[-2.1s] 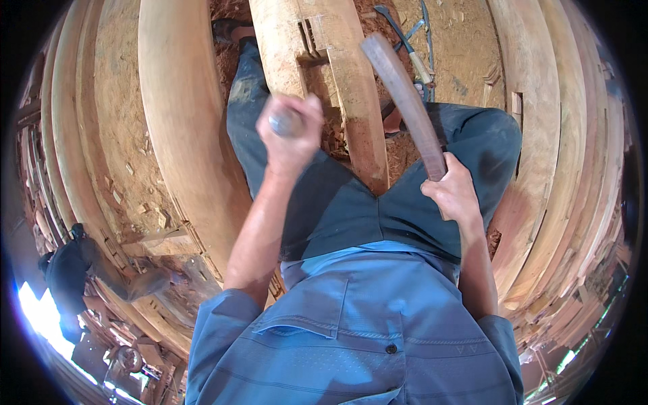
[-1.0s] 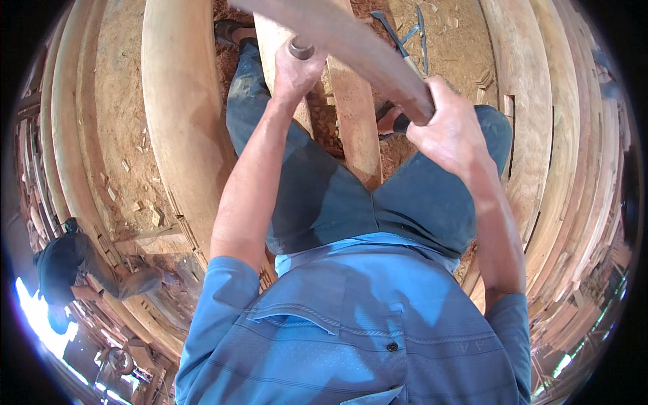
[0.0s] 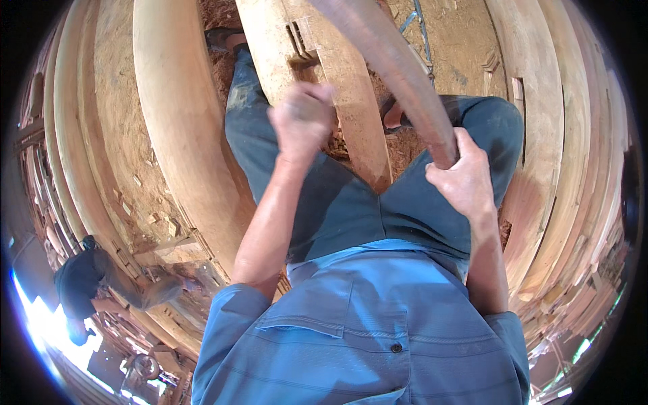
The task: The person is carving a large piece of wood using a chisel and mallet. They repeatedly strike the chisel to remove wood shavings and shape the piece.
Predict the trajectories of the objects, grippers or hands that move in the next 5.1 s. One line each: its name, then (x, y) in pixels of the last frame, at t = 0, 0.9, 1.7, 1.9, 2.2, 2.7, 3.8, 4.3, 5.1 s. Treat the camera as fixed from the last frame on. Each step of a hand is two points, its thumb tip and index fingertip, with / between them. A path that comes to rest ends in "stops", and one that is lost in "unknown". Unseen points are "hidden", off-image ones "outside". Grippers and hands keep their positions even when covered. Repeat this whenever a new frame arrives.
wood-handled chisel: (307, 109) (269, 65) (283, 74) (343, 174) (281, 86) (251, 119) (280, 50) (290, 44) (344, 164)
long dark wooden mallet: (399, 69) (305, 49) (337, 49) (385, 99) (404, 97) (404, 92) (585, 72) (372, 40) (389, 108)
left hand: (328, 90)/(319, 97) (290, 52)/(282, 50) (312, 78)/(306, 81) (351, 177)/(353, 166) (304, 86)/(291, 85) (280, 97)/(272, 104) (302, 42)/(297, 52) (311, 40)/(307, 45) (360, 149)/(352, 152)
right hand: (434, 163)/(444, 139) (402, 93)/(399, 73) (406, 119)/(409, 96) (417, 175)/(425, 156) (424, 179)/(429, 163) (427, 186)/(435, 169) (525, 84)/(512, 32) (425, 113)/(435, 80) (423, 178)/(431, 161)

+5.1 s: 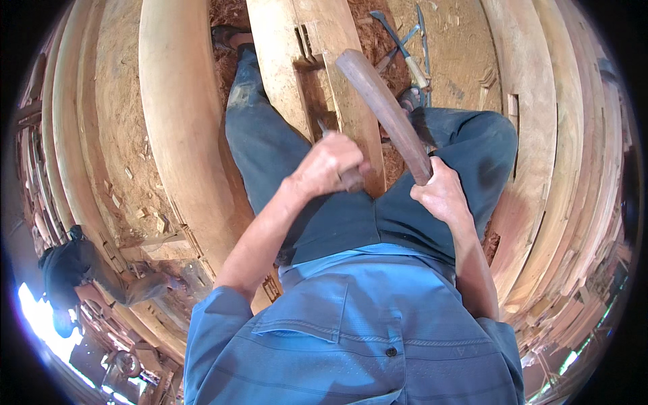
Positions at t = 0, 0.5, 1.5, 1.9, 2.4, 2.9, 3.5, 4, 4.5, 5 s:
wood-handled chisel: (343, 166) (294, 38) (291, 59) (295, 80) (290, 60) (350, 155) (300, 39) (299, 52) (304, 39) (349, 157)
long dark wooden mallet: (391, 115) (492, 61) (470, 48) (324, 65) (497, 22) (401, 100) (436, 61) (346, 53) hidden (400, 97)
left hand: (360, 153)/(352, 155) (312, 39)/(303, 45) (315, 56)/(305, 63) (321, 66)/(315, 69) (316, 57)/(309, 64) (358, 151)/(354, 145) (321, 32)/(314, 40) (322, 41)/(320, 40) (327, 37)/(320, 45) (358, 140)/(349, 144)
right hand: (419, 185)/(428, 169) (466, 122)/(479, 99) (428, 106)/(436, 56) (415, 119)/(421, 100) (411, 30)/(431, 11) (424, 180)/(432, 162) (443, 140)/(448, 114) (425, 123)/(431, 93) (537, 16)/outside (421, 181)/(430, 168)

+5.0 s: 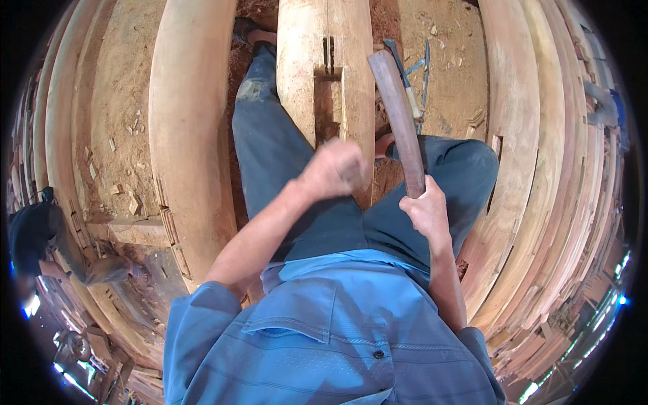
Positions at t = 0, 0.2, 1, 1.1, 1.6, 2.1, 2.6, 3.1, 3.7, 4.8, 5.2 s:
wood-handled chisel: (347, 168) (287, 64) (323, 44) (326, 44) (322, 44) (282, 132) (307, 43) (299, 135) (313, 43) (318, 55) (274, 123)
long dark wooden mallet: (401, 122) (411, 112) (373, 45) (390, 58) (427, 33) (403, 133) (520, 62) (389, 84) (449, 85) (368, 52) (397, 132)
left hand: (358, 153)/(350, 156) (310, 44)/(303, 63) (344, 46)/(340, 51) (344, 46)/(339, 53) (340, 48)/(333, 56) (310, 115)/(302, 127) (324, 43)/(319, 52) (320, 102)/(312, 114) (331, 42)/(326, 52) (335, 62)/(328, 70) (296, 103)/(288, 119)
right hand: (408, 200)/(417, 189) (419, 194)/(429, 183) (426, 118)/(434, 97) (430, 133)/(439, 111) (440, 84)/(444, 70) (411, 204)/(419, 193) (451, 86)/(459, 84) (417, 163)/(426, 146) (444, 153)/(451, 134) (426, 119)/(432, 102) (409, 208)/(417, 194)

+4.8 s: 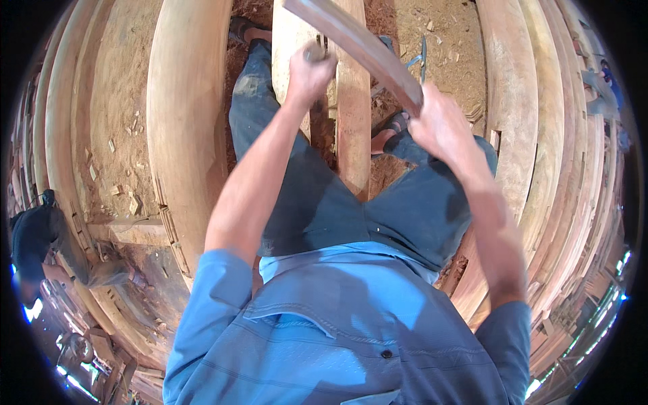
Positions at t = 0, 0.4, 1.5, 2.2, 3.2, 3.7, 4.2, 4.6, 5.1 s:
wood-handled chisel: (315, 53) (271, 119) (332, 26) (344, 29) (347, 32) (346, 35) (333, 41) (314, 81) (305, 45)
long dark wooden mallet: (364, 49) (394, 128) hidden (560, 19) (396, 44) (498, 12) (508, 51) (390, 88) (417, 112)
left hand: (332, 59)/(325, 67) (293, 99)/(285, 115) (351, 30)/(346, 38) (360, 35)/(357, 34) (367, 38)/(362, 33) (359, 42)/(354, 42) (350, 46)/(344, 49) (331, 71)/(320, 77) (332, 32)/(321, 49)
right hand: (423, 115)/(428, 98) (407, 203)/(414, 189) (545, 14)/(545, 10) outside (445, 117)/(451, 98) (466, 54)/(469, 44) (452, 92)/(461, 86) (414, 166)/(422, 150) (415, 196)/(421, 184)

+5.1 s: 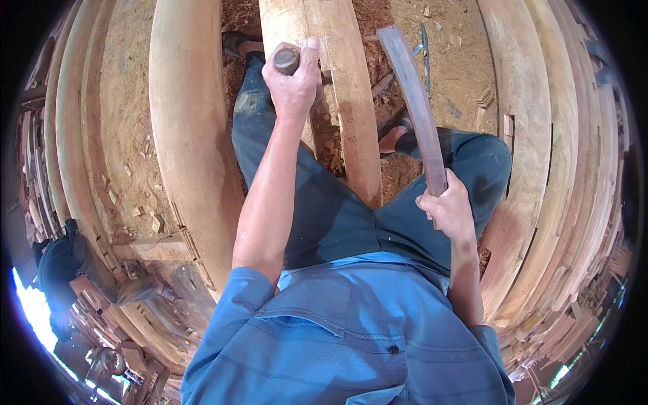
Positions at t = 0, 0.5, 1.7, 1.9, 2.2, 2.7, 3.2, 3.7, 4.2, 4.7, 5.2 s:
wood-handled chisel: (288, 61) (299, 36) (281, 49) (305, 39) (310, 47) (315, 49) (319, 45) (317, 48) (320, 53) (320, 51) (275, 123)
long dark wooden mallet: (418, 109) (423, 105) hidden outside (375, 41) (345, 39) hidden (501, 21) (375, 52) (457, 5) (407, 105)
left hand: (312, 42)/(305, 61) (319, 23)/(313, 38) (291, 31)/(286, 35) (317, 36)/(310, 39) (332, 43)/(325, 48) (332, 41)/(326, 47) (342, 42)/(336, 46) (333, 45)/(326, 49) (335, 52)/(328, 57) (334, 49)/(326, 55) (289, 105)/(275, 109)

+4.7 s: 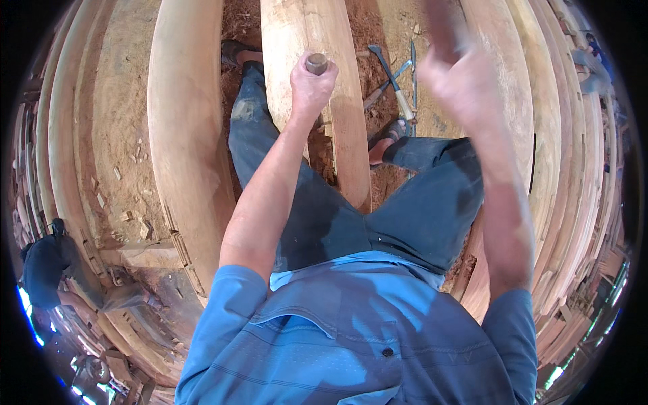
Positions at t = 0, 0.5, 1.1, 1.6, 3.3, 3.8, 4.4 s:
wood-handled chisel: (317, 65) (273, 131) (292, 73) (304, 82) (339, 73) (329, 71) (303, 144)
long dark wooden mallet: (446, 25) (396, 116) (402, 116) (412, 96) (562, 25) (489, 46) (363, 97)
left hand: (330, 63)/(323, 68) (288, 114)/(274, 118) (312, 54)/(304, 71) (330, 75)/(321, 83) (362, 85)/(362, 77) (349, 76)/(340, 84) (316, 121)/(312, 126)
right hand: (425, 71)/(434, 57) (405, 196)/(407, 181) (412, 202)/(413, 185) (422, 191)/(431, 175) (492, 42)/(500, 20) (453, 135)/(464, 123) (406, 179)/(411, 156)

